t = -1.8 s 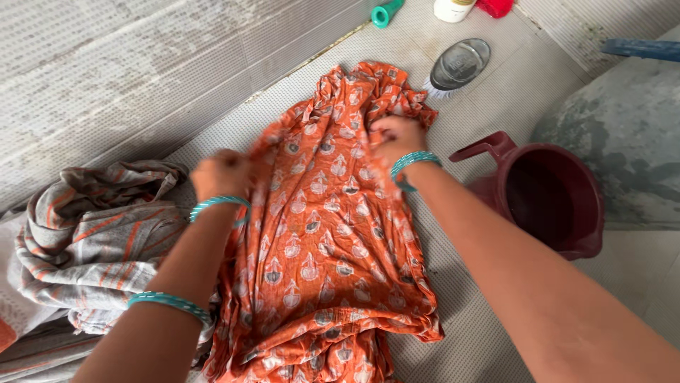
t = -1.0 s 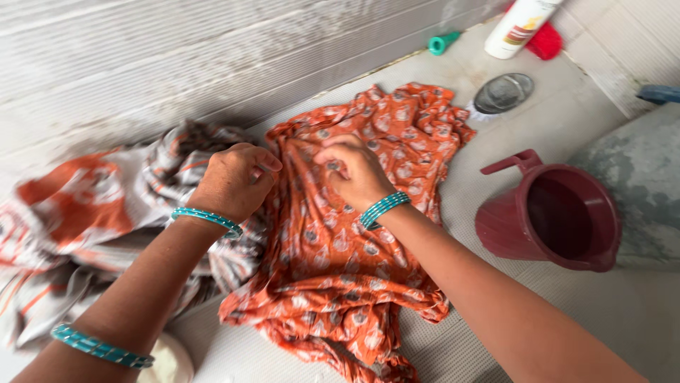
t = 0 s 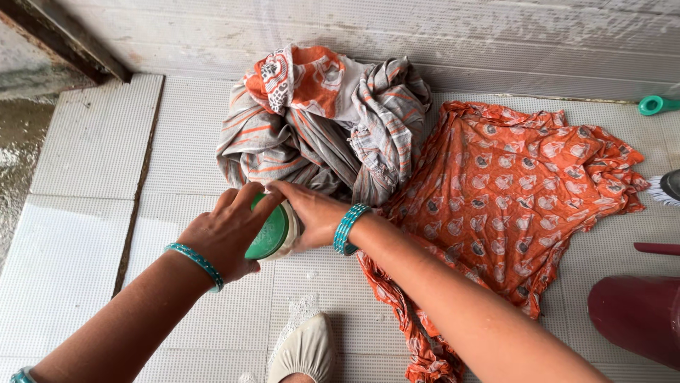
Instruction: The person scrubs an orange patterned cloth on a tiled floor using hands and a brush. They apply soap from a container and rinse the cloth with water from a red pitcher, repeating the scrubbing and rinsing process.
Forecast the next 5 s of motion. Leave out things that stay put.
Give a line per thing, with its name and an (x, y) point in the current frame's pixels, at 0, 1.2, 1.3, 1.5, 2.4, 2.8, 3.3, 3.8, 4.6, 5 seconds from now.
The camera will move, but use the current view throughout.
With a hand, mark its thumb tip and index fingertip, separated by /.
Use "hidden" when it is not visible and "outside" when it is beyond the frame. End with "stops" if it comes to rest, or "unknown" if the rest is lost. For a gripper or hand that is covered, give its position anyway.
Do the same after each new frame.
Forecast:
green jar lid: (262, 227) (203, 212) (204, 211) (226, 213) (252, 208) (233, 209) (236, 209) (266, 226) (256, 215) (247, 213)
white soap jar: (283, 229) (257, 229) (257, 229) (271, 227) (287, 228) (277, 230) (285, 236) stops
left hand: (251, 274)/(284, 189) (234, 209)/(186, 197) (235, 209)/(186, 196) (252, 207)/(221, 201) (279, 208)/(233, 189) (257, 206)/(225, 191) (264, 223)/(230, 179) (287, 270)/(279, 185) (275, 258)/(277, 187) (363, 229)/(374, 175)
right hand: (288, 252)/(268, 181) (263, 221)/(254, 219) (265, 226)/(261, 226) (277, 237)/(271, 232) (265, 230)/(271, 225) (272, 220)/(271, 218) (283, 176)/(279, 169) (345, 149)/(344, 142) (422, 147)/(420, 140) (522, 161)/(520, 153)

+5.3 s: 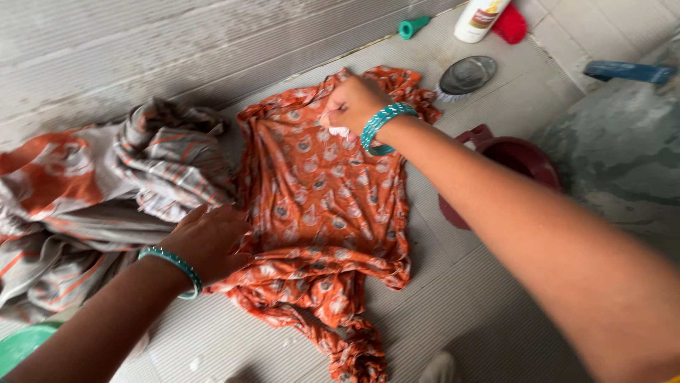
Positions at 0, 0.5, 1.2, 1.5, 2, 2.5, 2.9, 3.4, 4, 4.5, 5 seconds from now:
left hand: (250, 261)/(253, 231) (274, 225)/(266, 203) (291, 212)/(283, 194) (278, 196)/(283, 175) (268, 195)/(278, 168) (267, 187)/(276, 154) (264, 180)/(273, 153) (273, 180)/(279, 163) (404, 152)/(401, 161) (451, 170)/(444, 180) (524, 168)/(527, 175)
right hand: (323, 119)/(328, 121) (337, 95)/(334, 92) (333, 115)/(324, 113) (337, 127)/(343, 132) (319, 181)/(315, 155) (308, 157)/(331, 127) (323, 184)/(341, 149) (349, 200)/(354, 177) (474, 121)/(464, 127) (532, 163)/(523, 173) (562, 193)/(556, 201)

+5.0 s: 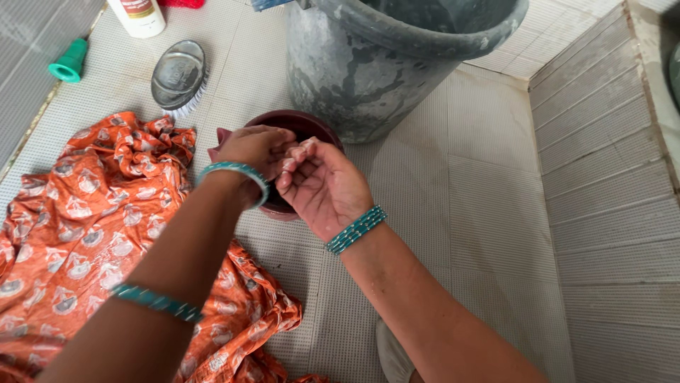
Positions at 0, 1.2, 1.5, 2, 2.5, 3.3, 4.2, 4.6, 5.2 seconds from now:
left hand: (284, 132)/(292, 134) (126, 205)/(135, 215) (37, 194)/(51, 201) (89, 214)/(99, 222) (133, 224)/(135, 225) (127, 240)/(141, 244) (152, 232)/(162, 229) (129, 228)/(129, 227) (151, 202)/(81, 153)
right hand: (311, 142)/(312, 155) (116, 219)/(100, 211) (80, 257)/(70, 260) (198, 285)/(181, 262) (158, 240)/(163, 248) (253, 122)/(261, 133) (288, 131)/(285, 134) (111, 238)/(85, 232) (147, 154)/(138, 122)

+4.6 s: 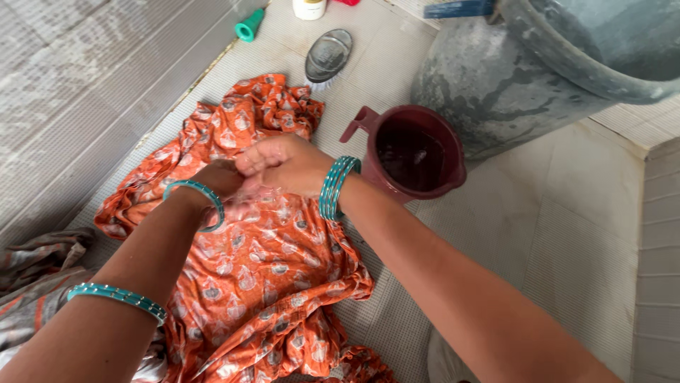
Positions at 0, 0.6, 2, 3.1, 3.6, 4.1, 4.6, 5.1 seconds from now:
grey oval scrub brush: (328, 57) (328, 57) hidden (503, 198) (552, 237) (546, 217) (526, 234) (513, 249)
dark red pitcher: (412, 153) (412, 153) (412, 153) (401, 161) (414, 161) (476, 184) (504, 200) (525, 212)
left hand: (254, 172)/(250, 171) (275, 156)/(238, 98) (273, 146)/(244, 100) (382, 154)/(359, 162) (390, 170)/(387, 173) (471, 187)/(460, 187) (504, 204)/(481, 207) (531, 210)/(504, 204)
right hand: (256, 175)/(237, 163) (282, 115)/(283, 85) (280, 69)/(286, 68) (531, 226)/(504, 199) (592, 232)/(565, 213) (569, 205)/(564, 192) (513, 261)/(538, 213) (516, 227)/(534, 214)

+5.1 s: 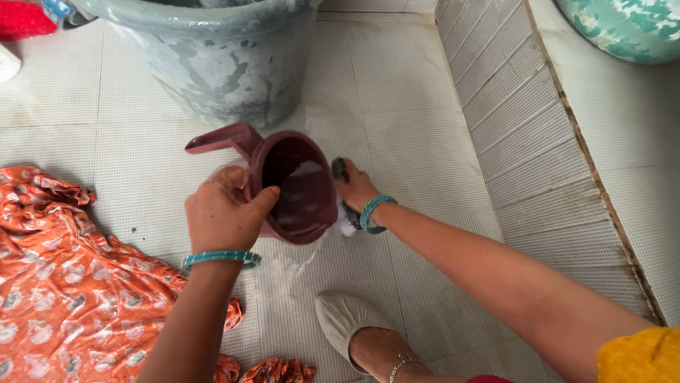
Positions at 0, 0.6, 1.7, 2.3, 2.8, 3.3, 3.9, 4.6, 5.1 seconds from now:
grey oval scrub brush: (343, 197) (359, 213) (358, 219) (346, 176) (331, 198) (293, 245) (71, 331) (53, 290) (51, 303)
dark red pitcher: (289, 187) (290, 173) (301, 152) (245, 183) (188, 190) (198, 186) stops
left hand: (274, 192)/(248, 202) (279, 170)/(252, 180) (297, 144)/(273, 147) (209, 189)/(202, 201) (167, 216)/(163, 221) (60, 292)/(53, 283) outside outside outside
right hand: (328, 182)/(343, 157) (349, 184)/(329, 204) (349, 194)/(343, 211) (333, 182)/(333, 145) (338, 218)/(317, 179) (322, 261)/(284, 236) (114, 347)/(30, 330) (91, 313)/(22, 296) (96, 315)/(11, 310)

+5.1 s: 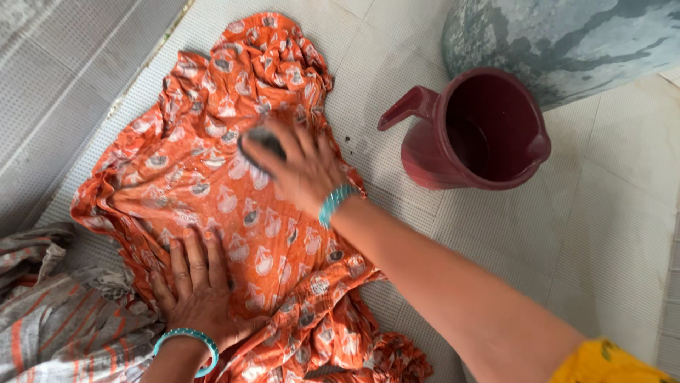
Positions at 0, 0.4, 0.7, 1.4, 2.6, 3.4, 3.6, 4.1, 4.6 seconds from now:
orange patterned cloth: (234, 202) (234, 202) (234, 202) (240, 205) (242, 215) (250, 226) stops
grey oval scrub brush: (261, 152) (263, 127) (282, 192) (283, 150) (270, 200) (196, 250) (218, 161) (206, 207) (186, 252)
left hand: (268, 322)/(210, 229) (281, 286)/(226, 214) (313, 276)/(323, 244) (321, 329)/(329, 316) (298, 276)/(303, 283) (238, 312)/(139, 262) (247, 312)/(140, 265) (242, 317)/(140, 266) (239, 322)/(143, 265)
right hand: (278, 183)/(241, 139) (272, 163)/(251, 112) (296, 221)/(271, 166) (296, 180)/(270, 127) (291, 223)/(246, 190) (234, 261)/(160, 264) (247, 183)/(190, 145) (252, 222)/(175, 216) (236, 258)/(152, 259)

